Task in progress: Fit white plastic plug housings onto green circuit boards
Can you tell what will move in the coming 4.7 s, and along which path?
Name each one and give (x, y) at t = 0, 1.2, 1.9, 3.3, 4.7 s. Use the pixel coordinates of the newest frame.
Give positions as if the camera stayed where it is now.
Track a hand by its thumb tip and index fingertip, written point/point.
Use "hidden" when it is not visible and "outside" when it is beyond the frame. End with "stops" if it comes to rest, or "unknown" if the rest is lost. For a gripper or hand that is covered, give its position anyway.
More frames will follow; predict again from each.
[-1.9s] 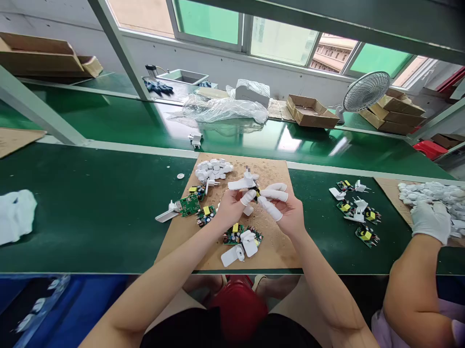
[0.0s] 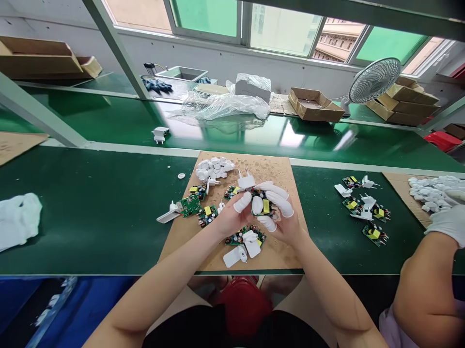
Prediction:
left hand: (252, 193)/(254, 210) (258, 195)/(257, 207) (262, 203)/(265, 199) (257, 198)/(259, 204) (263, 202)/(264, 205)

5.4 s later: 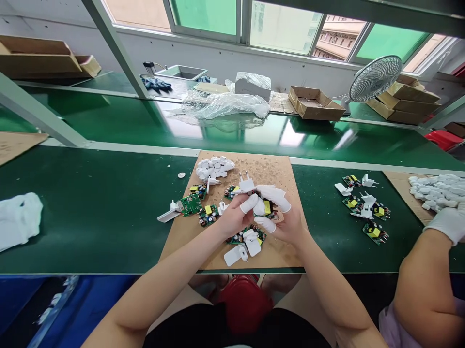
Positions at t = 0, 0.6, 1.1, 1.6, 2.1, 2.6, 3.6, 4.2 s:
green circuit board with white plug: (261, 202) (257, 200) (284, 156) (167, 138) stops
green circuit board with white plug: (232, 191) (232, 191) (233, 194) (234, 196) (239, 196) (251, 186) (230, 174) (238, 177)
left hand: (257, 197)/(255, 208) (253, 186)/(271, 185) (236, 168)/(246, 172) (231, 182)/(235, 179) (235, 182)/(241, 182) (255, 189)/(259, 183) (231, 167)/(232, 167) (242, 182)/(241, 179)
right hand: (257, 219)/(259, 194) (257, 213)/(254, 201) (289, 143)/(282, 150) (248, 197)/(249, 187) (238, 210)/(243, 202) (246, 172)/(258, 181) (245, 262)/(229, 235) (257, 236)/(247, 223)

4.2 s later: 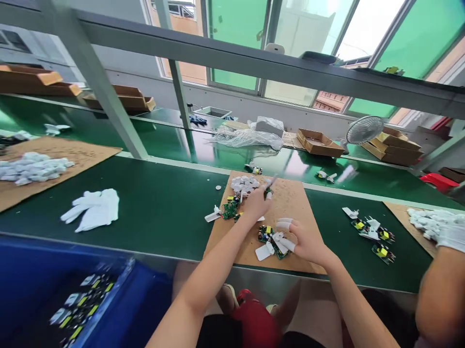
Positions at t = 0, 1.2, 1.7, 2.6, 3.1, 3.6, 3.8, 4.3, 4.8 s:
green circuit board with white plug: (267, 191) (272, 207) (272, 207) (270, 191) (278, 203) (283, 204) (281, 203) (288, 203) (285, 205)
handful of small white pieces: hidden (246, 180) (261, 178) (296, 214) (300, 215) (292, 215) stops
left hand: (269, 196)/(269, 194) (269, 209)/(268, 204) (268, 209)/(268, 205) (272, 190)/(270, 187) (277, 198)/(279, 198) (283, 200)/(284, 200) (285, 201)/(285, 199) (289, 202)/(290, 200) (288, 199)/(289, 198)
right hand: (282, 240)/(274, 229) (240, 178)/(240, 174) (267, 189)/(261, 180) (298, 215)/(290, 212) (299, 216)/(295, 213) (294, 206)/(291, 203) (287, 208)/(284, 203) (286, 207)/(282, 200) (285, 205)/(280, 200)

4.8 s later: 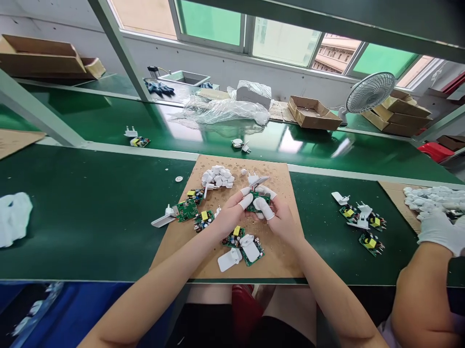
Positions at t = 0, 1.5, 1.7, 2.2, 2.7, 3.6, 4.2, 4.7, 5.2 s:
left hand: (257, 195)/(263, 190) (260, 198)/(259, 194) (264, 206)/(260, 194) (260, 196)/(261, 200) (258, 196)/(260, 196) (260, 197)/(262, 202) (262, 200)/(257, 199) (265, 200)/(262, 198) (266, 207)/(264, 198)
right hand: (257, 201)/(253, 192) (260, 198)/(257, 211) (262, 197)/(252, 200) (252, 204)/(250, 198) (255, 205)/(248, 199) (258, 198)/(249, 201) (262, 197)/(257, 211) (259, 199)/(252, 194) (261, 198)/(253, 191)

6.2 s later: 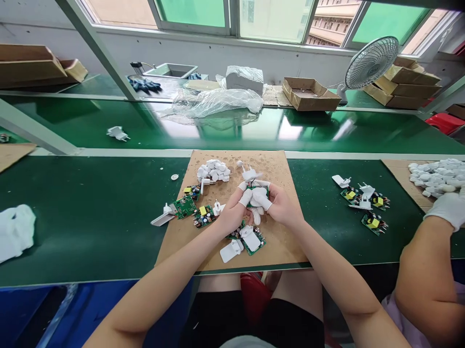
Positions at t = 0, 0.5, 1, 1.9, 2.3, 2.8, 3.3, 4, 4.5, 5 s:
green circuit board with white plug: (257, 194) (257, 194) (257, 193) (249, 191) (254, 185) (237, 175) (246, 181) (244, 181) (246, 185) (251, 195)
left hand: (259, 190)/(258, 181) (257, 189)/(260, 183) (262, 194)/(261, 186) (259, 189)/(253, 182) (254, 184)/(252, 178) (235, 170)/(234, 164) (245, 177)/(240, 163) (242, 178)/(238, 164) (248, 186)/(245, 182) (260, 200)/(254, 182)
right hand: (249, 197)/(248, 186) (255, 200)/(248, 189) (256, 189)/(250, 192) (250, 197)/(244, 186) (257, 196)/(253, 177) (265, 201)/(255, 199) (267, 192)/(261, 189) (262, 195)/(259, 196) (257, 190)/(260, 186) (258, 191)/(262, 192)

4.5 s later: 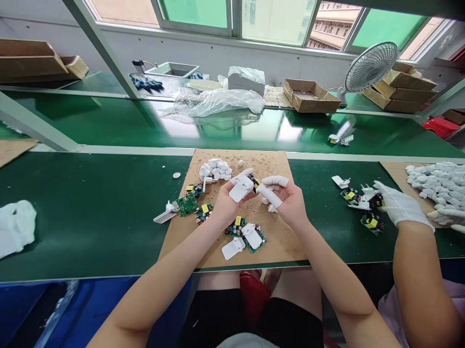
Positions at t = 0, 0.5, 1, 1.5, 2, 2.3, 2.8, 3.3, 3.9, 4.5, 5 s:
green circuit board with white plug: (249, 184) (254, 193) (252, 187) (259, 195) (257, 197) (256, 196) (262, 195) (257, 199) (261, 198) (259, 201) (257, 200)
left hand: (252, 184)/(248, 180) (262, 198)/(257, 181) (254, 188)/(248, 190) (256, 199)/(248, 199) (254, 191)/(245, 198) (252, 190)/(251, 192) (257, 192)/(251, 198) (252, 193)/(250, 198) (256, 192)/(252, 194) (256, 202)/(257, 198) (253, 195)/(261, 190)
right hand: (261, 188)/(264, 185) (261, 190)/(265, 190) (258, 202)/(255, 181) (258, 208)/(259, 185) (252, 208)/(251, 191) (257, 209)/(252, 197) (258, 203)/(259, 186) (252, 212)/(253, 193) (258, 209)/(260, 192) (255, 215)/(257, 199) (258, 214)/(253, 199)

